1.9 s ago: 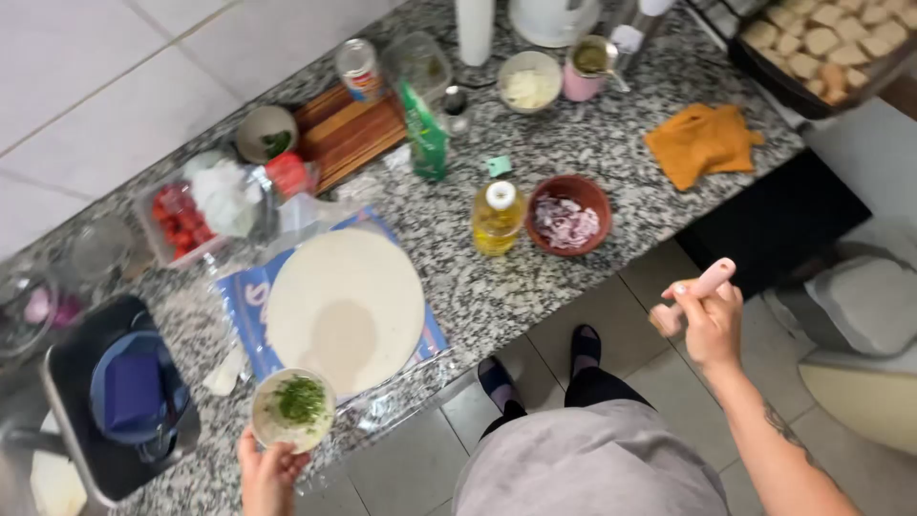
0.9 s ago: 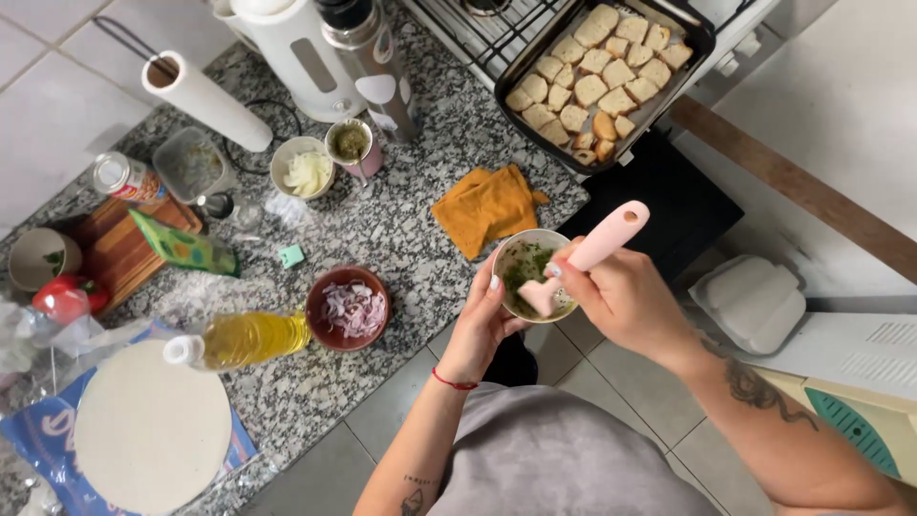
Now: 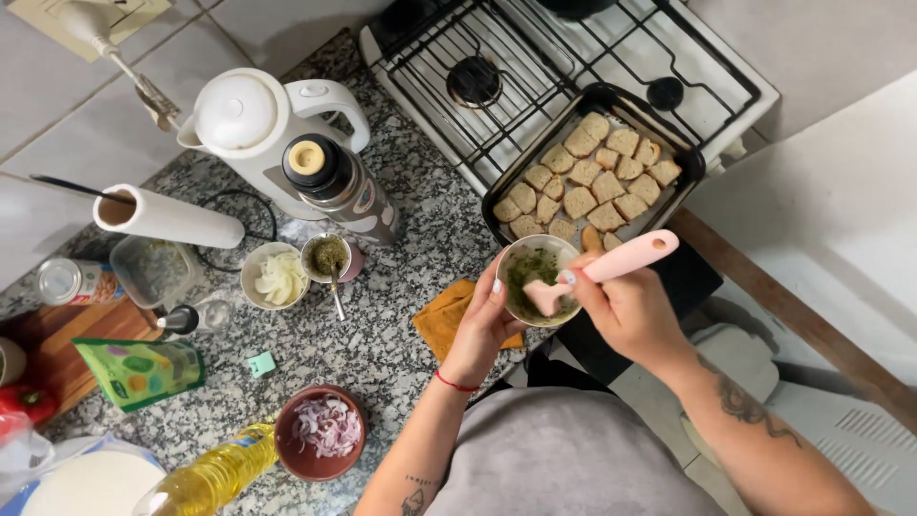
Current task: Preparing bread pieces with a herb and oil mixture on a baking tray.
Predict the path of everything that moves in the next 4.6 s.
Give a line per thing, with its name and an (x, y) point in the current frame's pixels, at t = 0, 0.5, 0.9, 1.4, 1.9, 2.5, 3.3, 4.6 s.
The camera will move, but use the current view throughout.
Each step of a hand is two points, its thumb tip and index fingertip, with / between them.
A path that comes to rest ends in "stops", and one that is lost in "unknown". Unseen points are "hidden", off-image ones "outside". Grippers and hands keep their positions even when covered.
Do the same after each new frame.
small white bowl of green herb oil: (540, 281) (519, 282) (495, 284) (479, 316) (482, 327) (537, 254) (604, 274) (542, 359)
pink silicone basting brush: (602, 268) (620, 241) (629, 179) (586, 142) (612, 123) (608, 217) (680, 225) (603, 155)
left hand: (495, 280)/(508, 251) (483, 291)/(487, 264) (461, 297)/(461, 275) (451, 343)/(441, 315) (453, 357)/(448, 326) (508, 273)/(500, 248) (572, 290)/(562, 261) (523, 398)/(503, 363)
right hand: (576, 271)/(571, 271) (632, 234)/(616, 241) (626, 167)/(609, 176) (578, 143)/(568, 152) (603, 127)/(593, 135) (592, 229)/(584, 230) (664, 231)/(647, 234) (593, 153)/(583, 164)

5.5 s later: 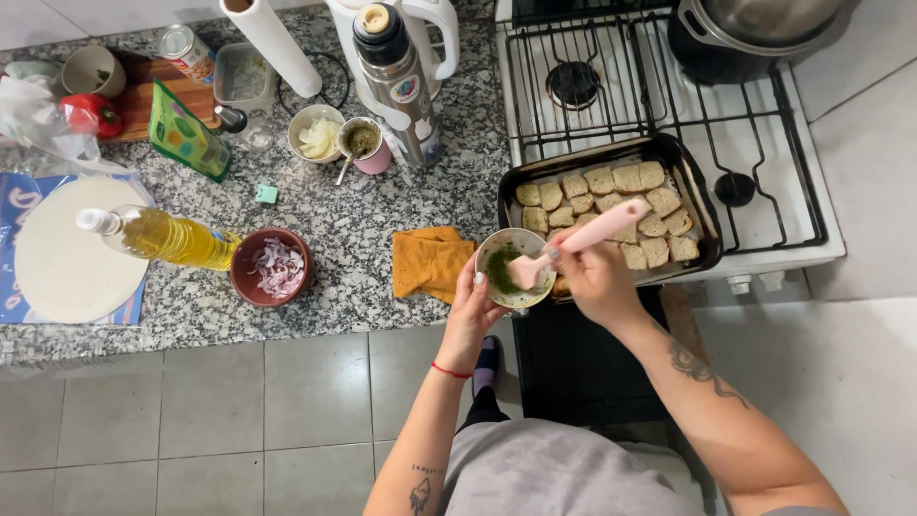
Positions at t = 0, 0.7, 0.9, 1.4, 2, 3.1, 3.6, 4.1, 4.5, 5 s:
small white bowl of green herb oil: (514, 268) (474, 264) (470, 271) (468, 275) (529, 265) (482, 275) (527, 277) (536, 271) (519, 270) (498, 275)
pink silicone basting brush: (579, 239) (617, 212) (609, 213) (628, 211) (578, 208) (620, 213) (590, 225) (574, 242) (628, 222) (631, 214)
left hand: (480, 274)/(485, 251) (440, 274)/(445, 253) (435, 282)/(438, 260) (433, 290)/(438, 266) (494, 271)/(498, 246) (447, 286)/(452, 261) (489, 279)/(497, 255) (499, 275)/(506, 254) (485, 276)/(492, 256) (461, 283)/(466, 261)
right hand: (553, 247)/(552, 250) (609, 205)/(595, 214) (602, 205)/(592, 214) (622, 201)/(608, 211) (551, 225)/(559, 221) (609, 210)/(612, 217) (569, 236)/(569, 234) (551, 257)/(555, 255) (611, 219)/(609, 226) (616, 213)/(620, 220)

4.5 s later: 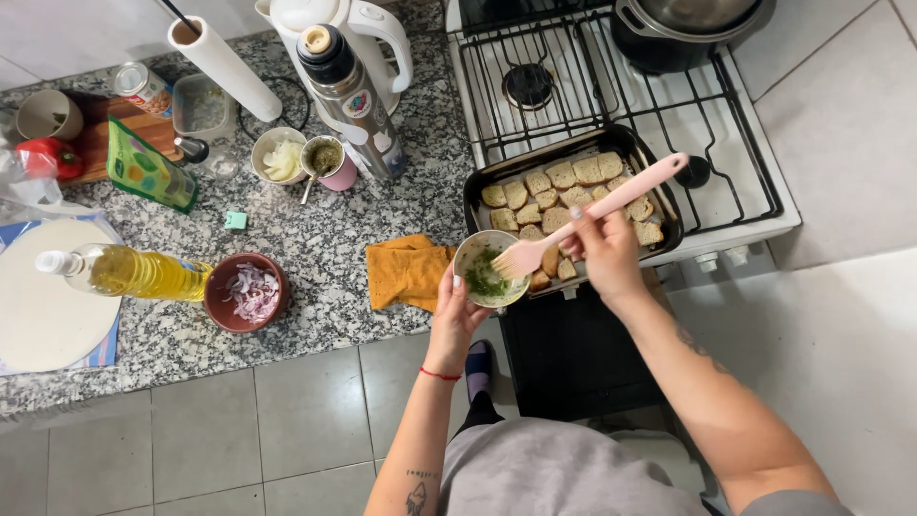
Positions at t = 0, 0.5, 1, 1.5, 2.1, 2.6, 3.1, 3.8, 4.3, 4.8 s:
small white bowl of green herb oil: (491, 269) (472, 276) (475, 278) (521, 268) (471, 264) (471, 267) (472, 268) (468, 269) (497, 256) (508, 255)
pink silicone basting brush: (590, 214) (597, 206) (623, 196) (566, 218) (610, 188) (619, 181) (627, 173) (633, 181) (600, 193) (554, 223)
left hand: (458, 278)/(465, 257) (435, 286)/(440, 265) (438, 286)/(445, 263) (485, 275)/(493, 252) (436, 276)/(441, 258) (435, 279)/(441, 258) (435, 278)/(442, 258) (433, 279)/(440, 258) (459, 263)/(466, 242) (470, 260)/(477, 239)
right hand: (574, 212)/(573, 219) (581, 206)/(587, 213) (609, 193)/(612, 199) (551, 224)/(555, 218) (599, 181)/(597, 191) (605, 179)/(606, 189) (605, 172)/(606, 177) (608, 183)/(609, 181) (578, 190)/(575, 197) (533, 226)/(537, 230)

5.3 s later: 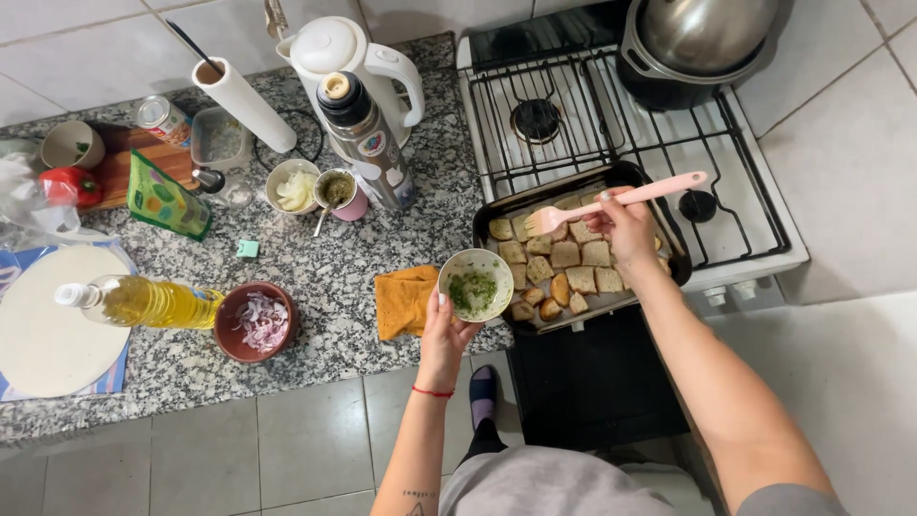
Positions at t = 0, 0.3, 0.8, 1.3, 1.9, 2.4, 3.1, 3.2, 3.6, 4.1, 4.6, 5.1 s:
small white bowl of green herb oil: (474, 285) (473, 287) (481, 286) (530, 280) (514, 280) (499, 286) (507, 287) (504, 291) (506, 287) (541, 279) (539, 278) (511, 287)
pink silicone basting brush: (616, 202) (620, 191) (648, 194) (572, 257) (646, 214) (668, 213) (649, 206) (659, 205) (670, 196) (573, 252) (599, 244) (639, 201)
left hand: (441, 297)/(448, 277) (440, 296)/(445, 277) (446, 295)/(452, 275) (496, 284)/(502, 264) (480, 288)/(485, 271) (465, 294)/(470, 274) (471, 297)/(478, 275) (468, 296)/(474, 276) (470, 292)/(476, 273) (508, 283)/(511, 260) (505, 282)/(510, 262) (477, 293)/(482, 274)
right hand: (604, 194)/(600, 199) (603, 187)/(600, 190) (633, 188)/(629, 191) (559, 259)/(560, 259) (633, 208)/(623, 215) (654, 206)/(647, 211) (633, 202)/(628, 205) (647, 195)/(643, 197) (658, 187)/(649, 191) (553, 263)/(551, 264) (577, 248)/(576, 251) (629, 193)/(625, 195)

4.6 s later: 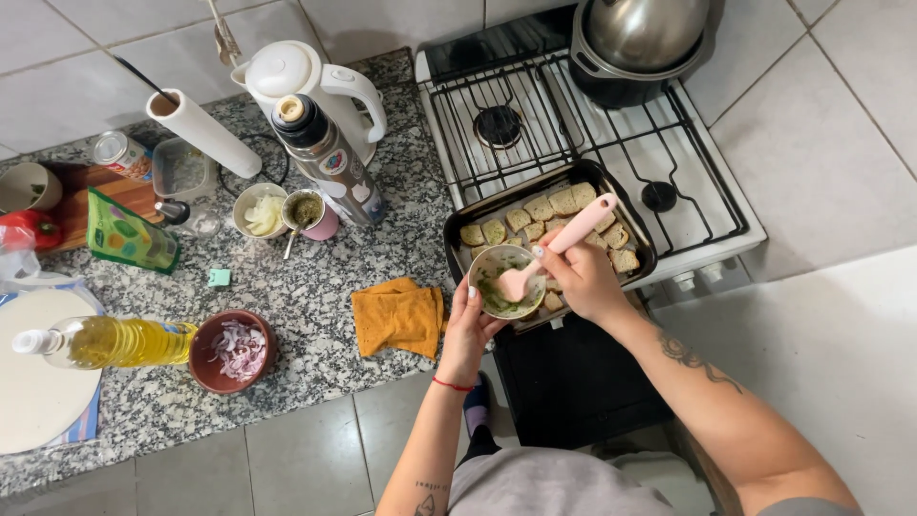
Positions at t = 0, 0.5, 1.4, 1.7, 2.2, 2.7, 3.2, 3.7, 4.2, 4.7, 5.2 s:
small white bowl of green herb oil: (507, 282) (482, 293) (500, 289) (520, 281) (522, 278) (495, 278) (486, 287) (488, 284) (493, 288) (530, 283) (526, 279)
pink silicone basting brush: (559, 244) (599, 198) (604, 224) (543, 254) (572, 232) (646, 188) (639, 181) (633, 201) (626, 219) (589, 251) (572, 253)
left hand: (473, 289)/(478, 269) (447, 302)/(453, 283) (463, 293)/(468, 274) (485, 285)/(492, 265) (487, 281)/(493, 262) (462, 287)/(467, 269) (453, 293)/(459, 274) (454, 292)/(460, 275) (459, 294)/(463, 273) (496, 286)/(498, 264) (491, 281)/(498, 261)
right hand: (538, 250)/(538, 253) (588, 192)/(585, 195) (586, 229)/(577, 229) (528, 270)/(529, 266) (556, 239)/(556, 236) (635, 181)/(624, 186) (625, 174)/(623, 175) (623, 203)/(621, 197) (608, 223)/(612, 220) (564, 264)/(567, 263) (562, 255)/(562, 256)

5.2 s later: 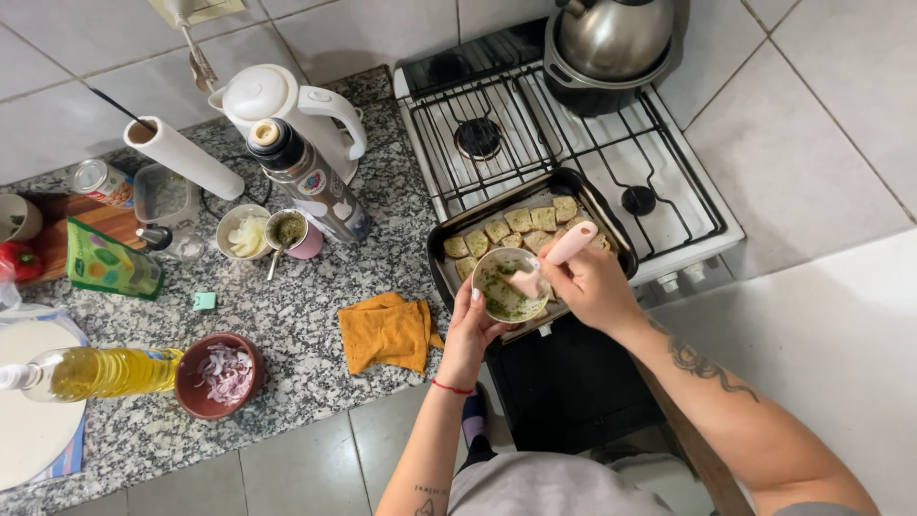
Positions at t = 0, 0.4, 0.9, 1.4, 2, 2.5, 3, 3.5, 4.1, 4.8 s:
small white bowl of green herb oil: (510, 285) (483, 289) (474, 302) (479, 298) (514, 297) (513, 292) (483, 295) (482, 301) (482, 301) (492, 302)
pink silicone basting brush: (553, 258) (613, 216) (601, 234) (635, 230) (541, 280) (541, 266) (623, 218) (626, 218) (601, 275) (597, 253)
left hand: (476, 289)/(482, 269) (451, 297)/(455, 276) (441, 308)/(446, 290) (445, 308)/(450, 289) (481, 302)/(485, 280) (480, 300)/(483, 280) (451, 305)/(454, 288) (448, 307)/(453, 286) (448, 310)/(452, 290) (455, 309)/(461, 288)
right hand: (543, 261)/(543, 261) (603, 209)/(597, 210) (596, 223)/(592, 232) (631, 223)/(628, 231) (529, 289)/(533, 278) (525, 273)/(522, 271) (623, 207)/(615, 214) (615, 213)/(615, 216) (592, 278)/(592, 270) (576, 256)/(576, 257)

